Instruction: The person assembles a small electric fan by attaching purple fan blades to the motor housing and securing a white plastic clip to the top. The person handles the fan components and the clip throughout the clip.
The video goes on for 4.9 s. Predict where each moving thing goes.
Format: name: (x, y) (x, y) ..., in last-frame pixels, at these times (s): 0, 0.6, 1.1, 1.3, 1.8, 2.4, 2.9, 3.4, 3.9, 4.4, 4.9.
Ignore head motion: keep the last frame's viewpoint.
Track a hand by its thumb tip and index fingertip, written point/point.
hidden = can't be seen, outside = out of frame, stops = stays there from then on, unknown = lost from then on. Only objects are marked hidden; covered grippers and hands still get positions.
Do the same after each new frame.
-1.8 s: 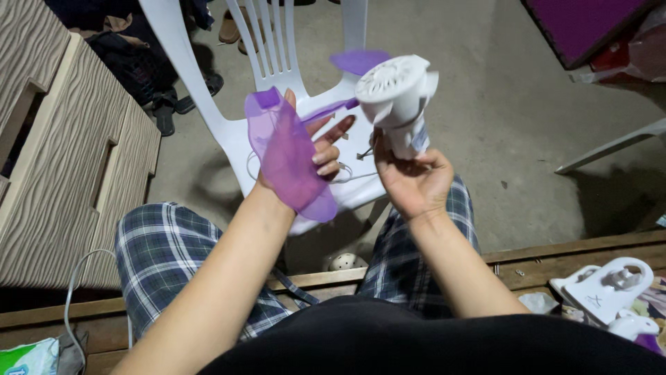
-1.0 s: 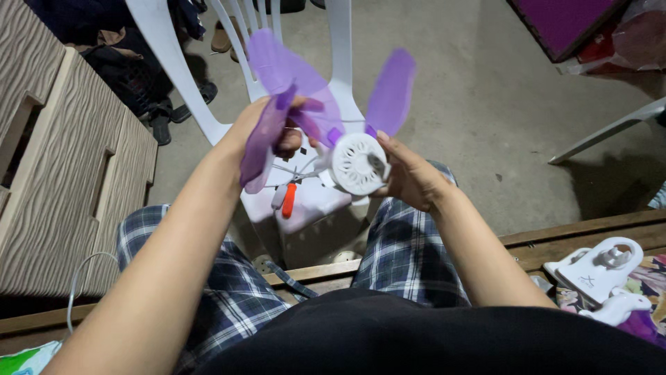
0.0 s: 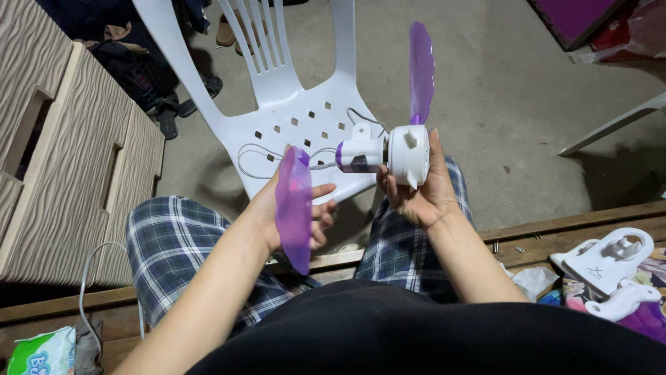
white fan motor housing with purple cap: (387, 155) (417, 138) (417, 145) (417, 144) (420, 134) (416, 140) (406, 148) (402, 151) (385, 159) (402, 156) (397, 162)
purple fan blade: (295, 208) (287, 199) (340, 187) (347, 192) (336, 199) (330, 208) (327, 220) (324, 228) (316, 148) (313, 162) (309, 213)
left hand: (286, 151)/(328, 191) (281, 141)/(319, 175) (338, 148)/(349, 152) (371, 146)/(378, 150) (372, 155)/(371, 161) (369, 168)/(363, 175) (369, 176)/(367, 181) (369, 180)/(364, 191) (354, 136)/(361, 149) (348, 147)/(364, 176) (342, 184)/(348, 182)
right hand: (438, 132)/(392, 143) (478, 121)/(420, 130) (456, 126)/(401, 137) (447, 120)/(403, 128) (432, 114)/(416, 116) (416, 120)/(410, 116) (404, 133)/(398, 129) (399, 139)/(391, 136) (422, 122)/(397, 134) (391, 145)/(395, 153) (397, 137)/(404, 155)

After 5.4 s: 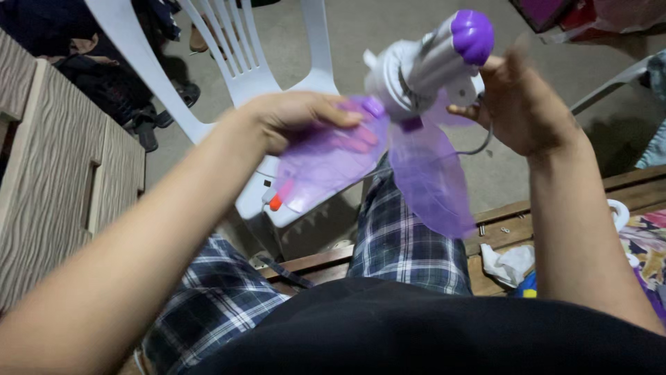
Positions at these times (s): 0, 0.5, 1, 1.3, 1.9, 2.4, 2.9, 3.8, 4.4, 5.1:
white fan motor housing with purple cap: (425, 69) (424, 162) (417, 165) (417, 174) (409, 171) (418, 167) (420, 165) (438, 150) (427, 150) (431, 152)
purple fan blade: (328, 158) (370, 232) (373, 240) (372, 248) (358, 242) (363, 235) (362, 232) (384, 183) (374, 186) (374, 189)
left hand: (354, 120)/(368, 118) (385, 200)/(392, 203) (384, 199)/(389, 209) (385, 208)/(390, 218) (378, 206)/(380, 215) (384, 197)/(385, 208) (382, 189)/(384, 204) (390, 164)/(394, 172) (383, 170)/(386, 182) (381, 171)/(385, 179)
right hand: (509, 67)/(447, 69) (425, 196)/(420, 154) (394, 210)/(403, 165) (408, 240)/(407, 185) (392, 234)/(419, 157) (396, 224)/(416, 168) (398, 224)/(413, 174) (470, 152)/(448, 147) (473, 150)/(455, 137) (627, 298)/(633, 298)

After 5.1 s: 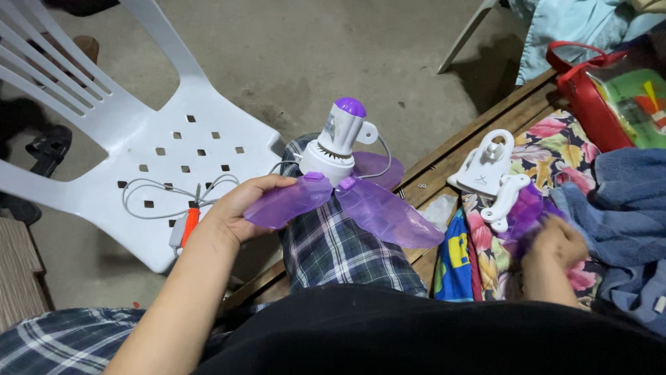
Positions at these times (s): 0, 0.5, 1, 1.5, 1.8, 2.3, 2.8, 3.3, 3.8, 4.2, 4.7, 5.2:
white fan motor housing with purple cap: (335, 143) (336, 144) (333, 144) (337, 119) (323, 126) (324, 134) (339, 131) (338, 133) (353, 145) (345, 156) stops
purple fan blade: (288, 202) (288, 204) (291, 209) (285, 213) (272, 234) (293, 226) (329, 230) (346, 232) (359, 235) (369, 241) stops
purple fan blade: (533, 221) (539, 226) (535, 148) (322, 164) (278, 171) (264, 174) (281, 195) (187, 195) (220, 213) (256, 226) (280, 239) (288, 233)
left hand: (290, 179)/(298, 186) (291, 181)/(301, 187) (291, 185)/(302, 192) (287, 191)/(304, 184) (274, 171)/(277, 157) (272, 172)/(277, 157) (289, 193)/(293, 177) (194, 191)/(223, 158) (266, 181)/(262, 157) (286, 197)/(265, 181) (296, 199)/(286, 219) (304, 193)/(306, 194)
right hand: (550, 217)/(555, 215) (559, 241)/(567, 238) (554, 161)/(556, 152) (356, 151)/(349, 144) (311, 163)/(309, 155) (313, 153)/(333, 149) (324, 137)/(342, 105) (353, 139)/(362, 95) (370, 154)/(377, 111) (344, 151)/(366, 121) (336, 147)/(376, 122) (341, 142)/(376, 121)

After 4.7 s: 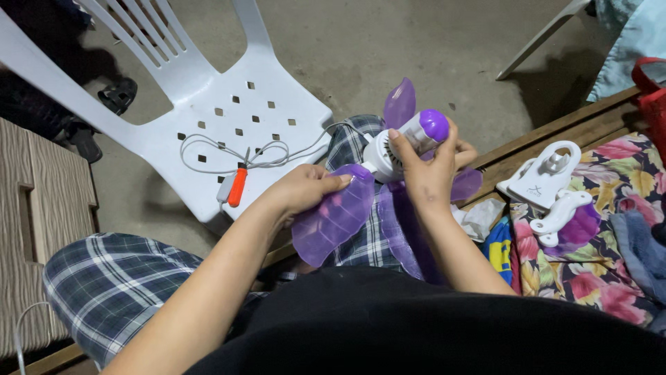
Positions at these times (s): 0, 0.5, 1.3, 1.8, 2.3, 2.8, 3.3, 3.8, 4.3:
purple fan blade: (404, 232) (407, 235) (413, 235) (413, 237) (417, 239) (422, 245) (423, 250) stops
purple fan blade: (334, 214) (342, 211) (347, 219) (334, 209) (342, 215) (340, 217) (333, 214) (340, 213) (333, 215)
left hand: (349, 180)/(335, 199) (357, 177)/(357, 178) (359, 182)/(358, 186) (357, 179)/(355, 188) (364, 181)/(360, 187) (360, 180)/(360, 187) (363, 179)/(357, 188) (366, 172)/(364, 182) (364, 177)/(362, 189)
right hand: (395, 137)/(441, 118) (403, 132)/(442, 116) (407, 139)/(451, 112) (402, 143)/(447, 112) (406, 142)/(445, 115) (371, 182)/(461, 123) (369, 191)/(464, 124) (373, 206)/(461, 140) (371, 212)/(452, 142)

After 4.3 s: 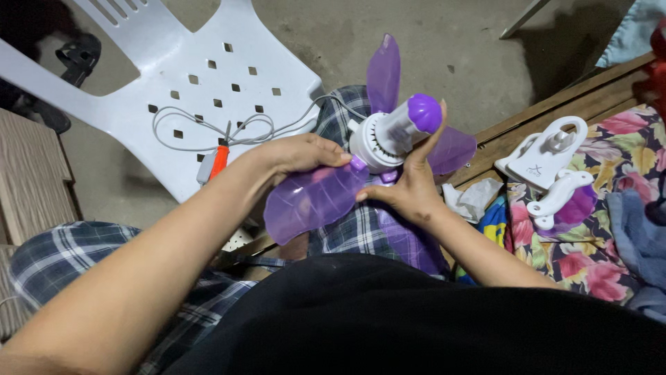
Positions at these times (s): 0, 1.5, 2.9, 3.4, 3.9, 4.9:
white fan motor housing with purple cap: (393, 133) (389, 134) (392, 126) (393, 124) (395, 125) (388, 120)
purple fan blade: (412, 235) (404, 235) (409, 214) (420, 208) stops
purple fan blade: (315, 200) (311, 199) (323, 192) (328, 193) (331, 189) (327, 188)
purple fan blade: (572, 208) (572, 208) (572, 208) (572, 208) (573, 205) (620, 168)
left hand: (348, 159)/(346, 171) (347, 160)/(343, 169) (343, 148)/(341, 165) (341, 150)/(350, 161) (347, 147)/(356, 157) (342, 145)/(354, 156)
right hand: (355, 196)/(441, 120) (351, 158)/(435, 99) (401, 151)/(448, 94) (523, 180)/(527, 166) (568, 229)/(576, 232) (628, 172)/(634, 176)

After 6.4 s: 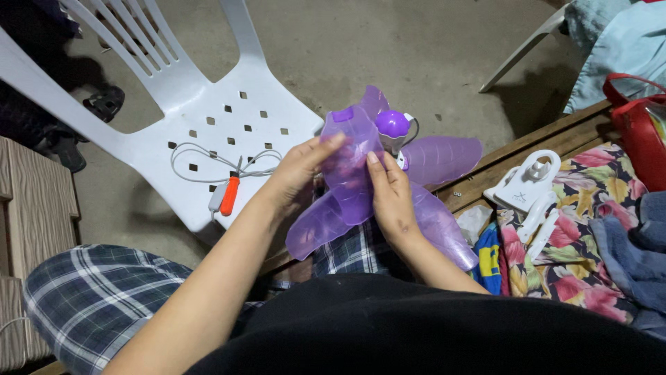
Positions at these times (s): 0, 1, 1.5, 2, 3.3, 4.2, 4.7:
white fan motor housing with purple cap: (391, 135) (392, 149) (403, 132) (405, 95) (373, 140) (371, 141) (368, 146)
purple fan blade: (442, 226) (427, 229) hidden hidden (420, 166) (420, 162) (421, 158)
purple fan blade: (316, 227) (315, 245) (395, 205) (435, 187) (390, 226) stops
purple fan blade: (351, 164) (342, 207) (287, 161) (269, 166) (329, 232) (323, 228) (315, 228)
left hand: (336, 139)/(349, 145) (340, 184)/(346, 186) (281, 155)/(298, 137) (245, 109)/(287, 116) (332, 192)/(341, 201) (331, 189)/(336, 192) (332, 189)/(334, 197)
right hand: (372, 157)/(357, 156) (381, 149)/(424, 140) (421, 118)/(419, 115) (431, 74)/(403, 61) (404, 103)/(385, 106) (397, 107)/(380, 109) (389, 117)/(378, 116)

